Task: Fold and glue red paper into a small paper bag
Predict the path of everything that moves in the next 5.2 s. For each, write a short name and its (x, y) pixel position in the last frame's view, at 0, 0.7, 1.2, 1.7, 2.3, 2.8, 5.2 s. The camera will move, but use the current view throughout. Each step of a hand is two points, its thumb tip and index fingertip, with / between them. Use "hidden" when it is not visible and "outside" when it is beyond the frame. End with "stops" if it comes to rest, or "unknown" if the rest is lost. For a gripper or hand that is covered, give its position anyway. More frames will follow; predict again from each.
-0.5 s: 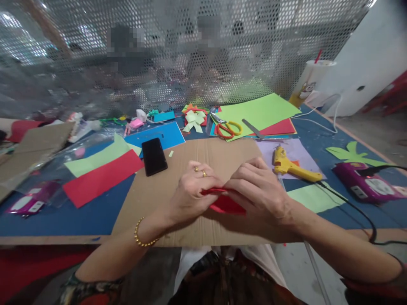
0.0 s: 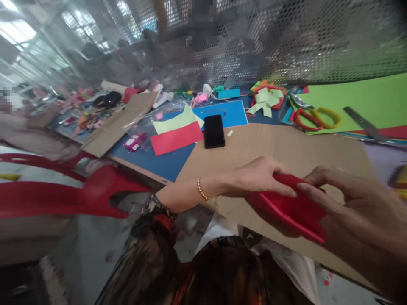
folded red paper bag: (287, 208) (285, 207) (282, 201) (278, 204) (268, 210) (272, 197) (277, 193)
yellow hot glue gun: (401, 180) (401, 180) (401, 180) (401, 180) hidden hidden (353, 207)
left hand: (298, 197)/(295, 196) (295, 198)/(284, 192) (292, 192)/(284, 188) (290, 194)/(281, 190) (285, 202)/(266, 192) (280, 189)/(277, 187) (285, 181)/(288, 183)
right hand: (294, 181)/(303, 195) (287, 179)/(297, 192) (298, 166)/(311, 188) (302, 137)/(304, 144) (233, 134)/(234, 134) (283, 164)/(288, 164) (324, 210)/(340, 220)

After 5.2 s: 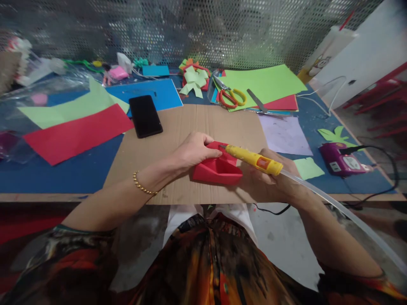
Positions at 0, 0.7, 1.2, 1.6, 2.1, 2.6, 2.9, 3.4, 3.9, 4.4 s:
folded red paper bag: (217, 166) (217, 165) (214, 159) (182, 115) (186, 122) (204, 145) (204, 146) (205, 146) (205, 148) (206, 150)
yellow hot glue gun: (257, 159) (261, 160) (294, 141) (283, 141) stops
small pale green paper tab: hidden hidden hidden (215, 142) (212, 138) (208, 124) (206, 125) (207, 126) stops
left hand: (220, 155)/(223, 155) (221, 154)/(221, 155) (215, 147)/(214, 147) (178, 105)/(173, 105) (187, 116)/(180, 118) (205, 135)/(205, 137) (205, 137)/(205, 138) (207, 137)/(206, 139) (207, 138)/(204, 140) (208, 139)/(208, 141)
right hand: (246, 167)/(254, 170) (256, 167)/(269, 171) (289, 150)/(291, 144) (283, 132)/(279, 129) (222, 136)/(225, 139) (212, 125)/(219, 130) (212, 127)/(217, 133) (214, 129)/(216, 133) (214, 129)/(219, 132) (209, 132)/(214, 134)

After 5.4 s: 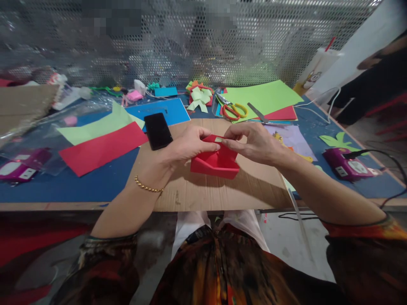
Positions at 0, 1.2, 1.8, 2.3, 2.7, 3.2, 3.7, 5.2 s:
small pale green paper tab: (218, 140) hidden hidden hidden hidden (223, 146) (221, 147) (216, 149)
left hand: (217, 149)/(216, 149) (223, 138)/(218, 141) (224, 140)/(214, 146) (224, 140)/(218, 145) (223, 146)/(218, 150) (214, 138)/(209, 143) (211, 162)/(209, 160) (206, 156)/(204, 150)
right hand: (219, 141)/(226, 147) (223, 140)/(228, 147) (222, 139)/(227, 145) (226, 135)/(231, 146) (227, 144)/(228, 151) (232, 135)/(230, 137) (232, 158)/(228, 157) (248, 153)/(245, 154)

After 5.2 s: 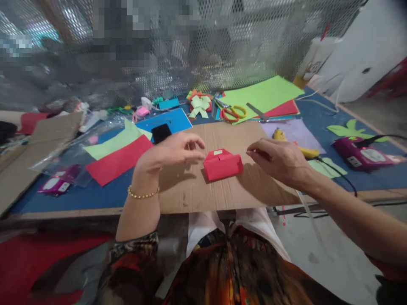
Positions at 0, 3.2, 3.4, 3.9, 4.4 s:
folded red paper bag: (223, 165) (212, 142) (214, 138) (218, 138) (218, 138)
long red paper sheet: (120, 160) (126, 166) (124, 161) (233, 186) (238, 159)
left hand: (208, 161)/(207, 154) (129, 162)/(114, 165) (121, 156)/(111, 162) (219, 173)/(210, 175) (202, 155)/(205, 157)
right hand: (249, 154)/(247, 154) (214, 148)/(208, 138) (214, 140)/(209, 127) (250, 158)/(250, 161) (263, 155)/(258, 160)

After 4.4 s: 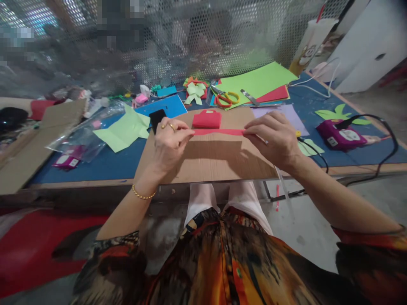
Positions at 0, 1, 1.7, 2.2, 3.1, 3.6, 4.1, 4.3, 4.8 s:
long red paper sheet: (218, 132) (217, 149) (217, 150) (216, 150) (218, 150) (218, 152) (217, 150) (214, 150) (220, 150)
left hand: (190, 133)/(195, 136) (196, 156)/(196, 162) (197, 157)/(194, 160) (199, 157)/(193, 159) (200, 157)/(195, 160) (200, 159)/(194, 160) (196, 157)/(193, 156) (191, 157)/(189, 155) (197, 158)/(206, 154)
right hand: (244, 132)/(241, 139) (240, 153)/(242, 161) (238, 152)/(244, 157) (239, 152)/(243, 157) (239, 154)/(244, 157) (238, 155)/(244, 158) (241, 154)/(245, 155) (241, 154)/(245, 155) (245, 153)/(250, 154)

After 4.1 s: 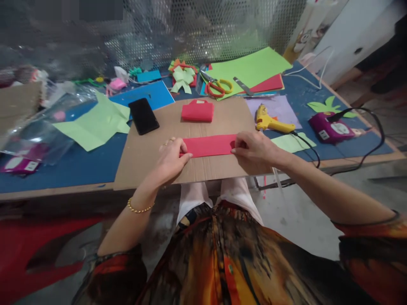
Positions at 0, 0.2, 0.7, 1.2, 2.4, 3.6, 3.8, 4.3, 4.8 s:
left hand: (186, 154)/(183, 154) (181, 154)/(179, 152) (188, 155)/(196, 151) (202, 166)/(213, 152) (200, 161)/(211, 149) (190, 142)/(187, 145) (189, 142)/(187, 144) (190, 141)/(187, 144) (183, 139)/(186, 140)
right hand: (234, 150)/(238, 151) (233, 150)/(238, 150) (238, 148)/(243, 149) (230, 156)/(228, 162) (226, 156)/(228, 154) (227, 139)/(229, 141) (225, 138)/(229, 141) stops

